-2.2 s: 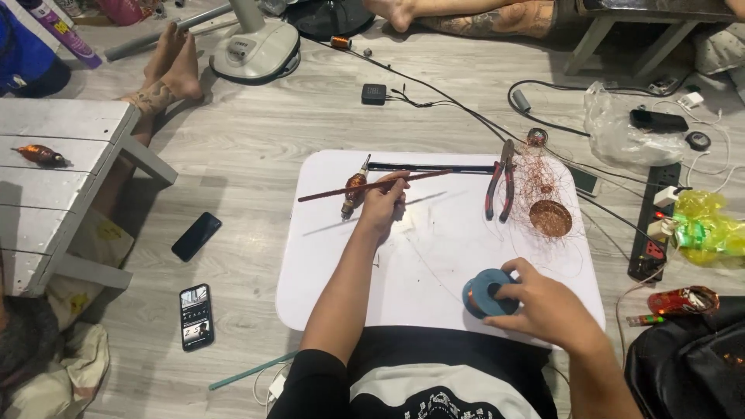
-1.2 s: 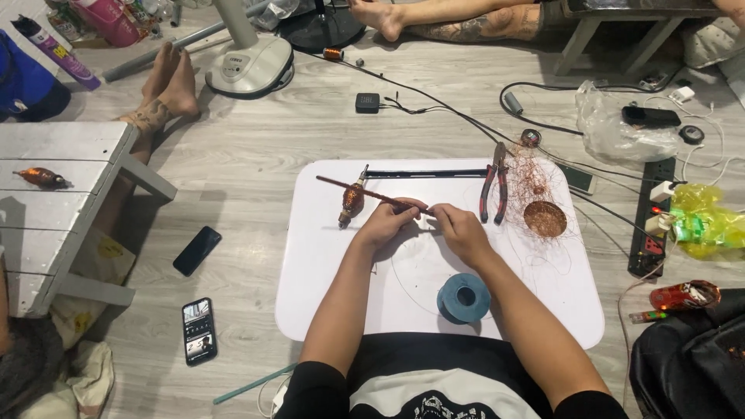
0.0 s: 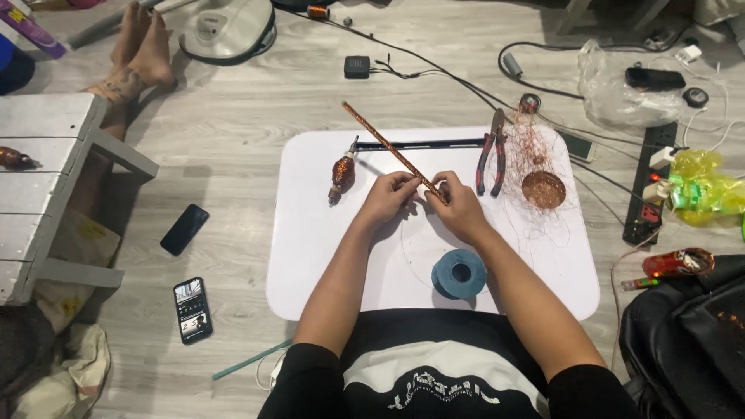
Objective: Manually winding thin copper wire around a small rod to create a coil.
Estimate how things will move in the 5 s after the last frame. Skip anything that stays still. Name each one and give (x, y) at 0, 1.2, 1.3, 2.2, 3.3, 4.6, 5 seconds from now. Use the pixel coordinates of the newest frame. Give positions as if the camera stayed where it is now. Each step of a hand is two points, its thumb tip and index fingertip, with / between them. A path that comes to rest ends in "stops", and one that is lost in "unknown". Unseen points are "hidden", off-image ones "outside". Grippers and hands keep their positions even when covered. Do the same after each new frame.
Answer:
left hand: (421, 180)/(420, 183) (413, 177)/(420, 180) (410, 173)/(417, 181) (408, 167)/(415, 184) (408, 170)/(415, 183) stops
right hand: (428, 197)/(432, 185) (437, 183)/(432, 178) (434, 184)/(430, 180) (432, 185)/(431, 181) (432, 186)/(427, 181) (433, 185)/(435, 183) (435, 192)/(442, 193)

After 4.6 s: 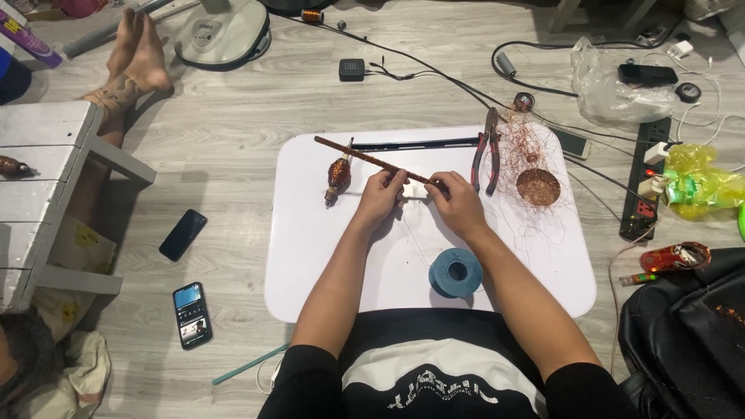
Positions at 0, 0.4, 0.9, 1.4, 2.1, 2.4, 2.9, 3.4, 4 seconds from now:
thin rod wrapped in copper wire: (384, 164) (392, 165) (388, 166) (392, 172) (396, 171) (402, 173) (406, 180) stops
left hand: (405, 168)/(406, 184) (408, 171)/(408, 187) (410, 170)/(411, 190) (409, 172)/(409, 190) (412, 174)/(409, 191) (415, 179)/(411, 189) (417, 183)/(417, 188) (416, 183)/(409, 184) (409, 179)/(402, 174)

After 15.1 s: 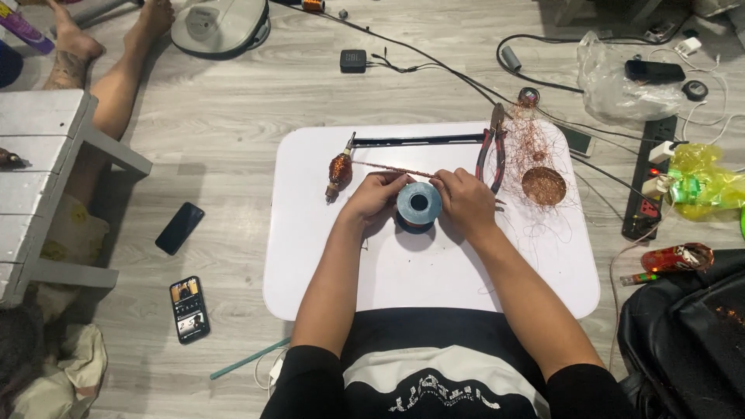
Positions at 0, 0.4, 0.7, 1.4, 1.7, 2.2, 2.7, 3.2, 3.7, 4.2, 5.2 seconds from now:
thin rod wrapped in copper wire: (427, 176) (426, 176) (426, 176) (425, 176) (416, 176) (424, 173) (407, 169) (409, 171) (409, 174) (408, 171) (399, 166)
left hand: (410, 175)/(412, 183) (413, 176)/(415, 184) (416, 180)/(418, 184) (405, 168)/(411, 185) (394, 164)/(403, 180) (405, 172)/(409, 179) (382, 162)/(388, 170) (389, 166)/(389, 184) (395, 175)/(395, 191) (401, 174)/(407, 189) (389, 161)/(397, 176)
right hand: (433, 179)/(440, 177) (430, 184)/(436, 179) (430, 184)/(435, 180) (430, 181)/(431, 167) (440, 184)/(447, 192) (438, 178)/(445, 178) (442, 176)/(450, 189) (447, 177)/(456, 183) (446, 177)/(457, 183) (446, 175)/(460, 182) (440, 183)/(442, 185)

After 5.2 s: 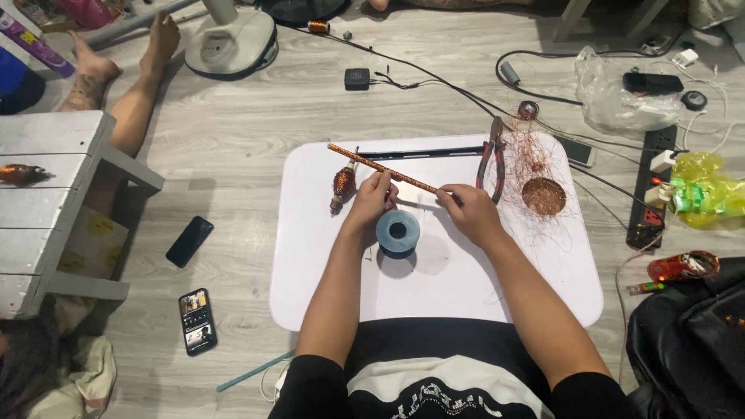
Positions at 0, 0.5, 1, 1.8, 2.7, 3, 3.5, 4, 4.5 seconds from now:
left hand: (388, 172)/(396, 186) (397, 180)/(404, 192) (396, 174)/(402, 193) (397, 175)/(394, 204) (396, 178)/(399, 199) (403, 184)/(406, 200) (400, 183)/(404, 200) (398, 177)/(409, 198) (391, 177)/(397, 189)

